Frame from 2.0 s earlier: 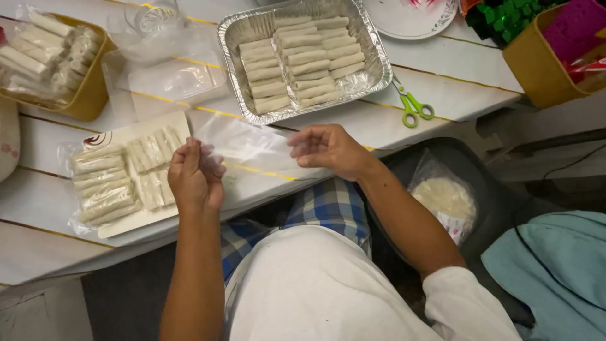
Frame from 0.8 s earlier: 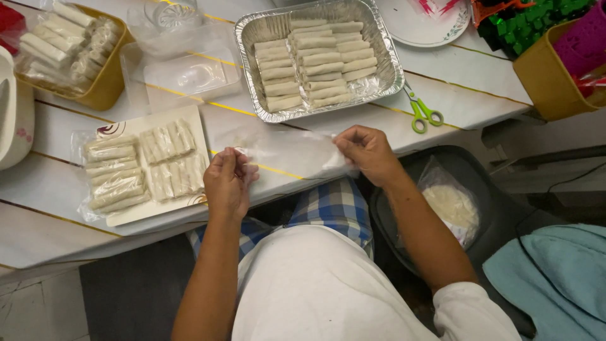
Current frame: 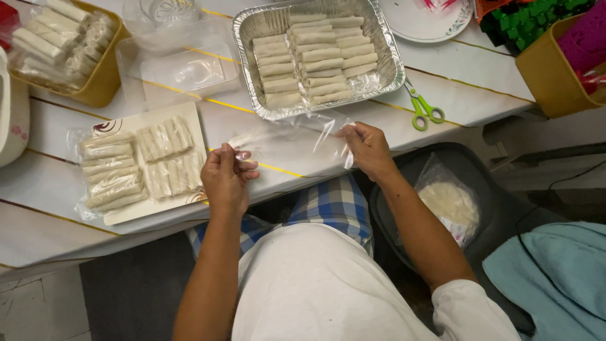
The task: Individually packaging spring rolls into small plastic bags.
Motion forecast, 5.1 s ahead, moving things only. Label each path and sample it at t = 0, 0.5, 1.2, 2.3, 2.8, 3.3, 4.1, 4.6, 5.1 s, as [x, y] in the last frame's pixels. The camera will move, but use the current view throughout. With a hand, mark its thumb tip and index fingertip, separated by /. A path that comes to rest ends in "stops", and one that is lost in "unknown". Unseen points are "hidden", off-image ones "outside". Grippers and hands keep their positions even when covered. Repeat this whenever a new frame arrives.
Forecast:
small clear plastic bag: [282, 150] [277, 148] [259, 139] [266, 131] [250, 126] [261, 152] [271, 172] [290, 184] [309, 199]
small clear plastic bag: [311, 133] [315, 134] [364, 18] hidden hidden hidden hidden hidden hidden
left hand: [224, 145]/[233, 152] [217, 128]/[225, 130] [215, 127]/[221, 133] [226, 120]/[234, 129] [219, 105]/[224, 110] [212, 130]/[218, 135] [210, 144]/[215, 153] [275, 193]/[255, 171] [314, 196]/[312, 182]
right hand: [346, 127]/[339, 135] [349, 133]/[340, 132] outside unknown

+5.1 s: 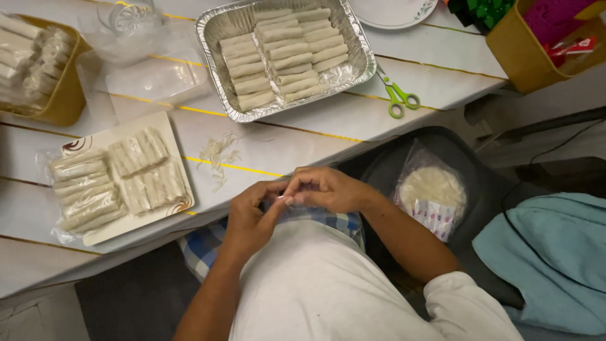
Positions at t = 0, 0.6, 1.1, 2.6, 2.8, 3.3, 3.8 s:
left hand: [292, 199]/[288, 185] [279, 195]/[281, 205] [274, 191]/[280, 208] [268, 187]/[269, 201] [265, 186]/[265, 201] [264, 188]/[269, 194] [269, 178]/[265, 192]
right hand: [293, 198]/[289, 200] [288, 183]/[302, 197] [295, 181]/[295, 188] [285, 179]/[292, 195] [283, 187]/[284, 189] [284, 177]/[287, 187] [280, 185]/[279, 189]

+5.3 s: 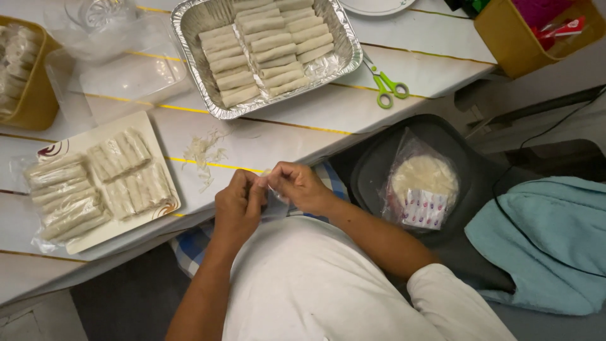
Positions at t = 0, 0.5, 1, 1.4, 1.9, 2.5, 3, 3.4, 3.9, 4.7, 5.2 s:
small clear plastic bag: [273, 198] [271, 198] [271, 198] [271, 202] [263, 213] [259, 222] [264, 220] [258, 221] [257, 219] [257, 217] [251, 218]
left hand: [262, 179]/[261, 190] [255, 176]/[257, 195] [254, 178]/[258, 186] [252, 182]/[255, 195] [251, 191]/[252, 192] [240, 199]/[244, 213] [251, 202]/[254, 206] [243, 202]/[246, 203] [241, 200]/[248, 212] [237, 199]/[246, 208] [225, 196]/[237, 215]
right hand: [270, 179]/[271, 187] [266, 188]/[271, 182] [275, 168]/[280, 184] [262, 188]/[262, 188] [262, 193]/[263, 199] [256, 202]/[261, 212] [262, 194]/[270, 206] [254, 207]/[254, 200] [246, 198]/[256, 206] [254, 189]/[260, 202] [251, 195]/[253, 199]

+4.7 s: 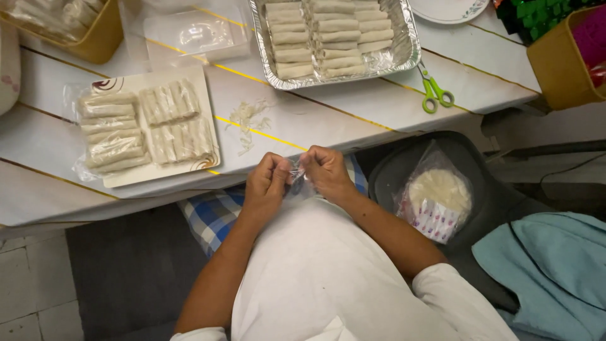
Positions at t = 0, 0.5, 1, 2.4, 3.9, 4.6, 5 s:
left hand: [285, 160]/[289, 172] [274, 155]/[279, 177] [285, 158]/[280, 185] [283, 154]/[280, 164] [297, 176]/[285, 171] [292, 162]/[290, 182] [297, 172]/[282, 183]
right hand: [301, 154]/[302, 169] [296, 160]/[296, 165] [289, 168]/[288, 168] [289, 172]/[290, 164] [301, 155]/[300, 167] [299, 161]/[299, 169] [309, 155]/[308, 167]

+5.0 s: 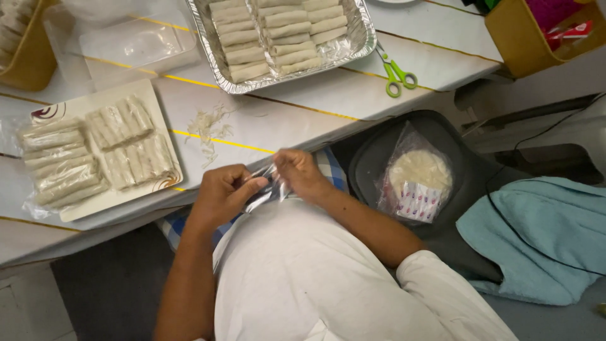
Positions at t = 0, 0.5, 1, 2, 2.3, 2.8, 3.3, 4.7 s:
small clear plastic bag: [268, 189] [246, 182] [248, 161] [283, 176] [280, 170] [280, 171] [271, 167] [273, 168]
left hand: [262, 179]/[249, 191] [232, 166]/[222, 167] [233, 130]/[224, 103] [283, 164]/[279, 156] [276, 165]/[272, 155] [282, 169]/[277, 158] [268, 158]/[267, 160] [266, 152]/[266, 162]
right hand: [274, 158]/[276, 170] [284, 142]/[284, 155] [282, 149]/[279, 149] [281, 150]/[287, 163] [282, 148]/[279, 161] [277, 153]/[280, 157] [274, 157]/[275, 160] [271, 157]/[271, 155]

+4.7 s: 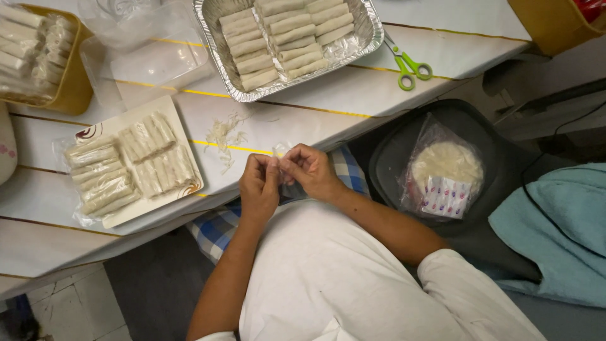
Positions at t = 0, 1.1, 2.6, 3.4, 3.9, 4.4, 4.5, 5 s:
small clear plastic bag: [283, 172] [290, 184] [287, 182] [281, 184] [278, 187] [272, 192] [270, 189] [272, 187]
left hand: [274, 158]/[275, 167] [284, 165]/[276, 154] [263, 163]/[269, 170] [255, 161]/[260, 167] [257, 162]/[265, 176] [244, 156]/[257, 176] [240, 156]/[252, 168] [248, 161]/[255, 167]
right hand: [281, 162]/[281, 160] [287, 155]/[283, 167] [278, 160]/[277, 157] [268, 160]/[274, 156] [270, 153]/[272, 160] [263, 170]/[258, 150] [265, 167]/[260, 150] [264, 160]/[267, 169]

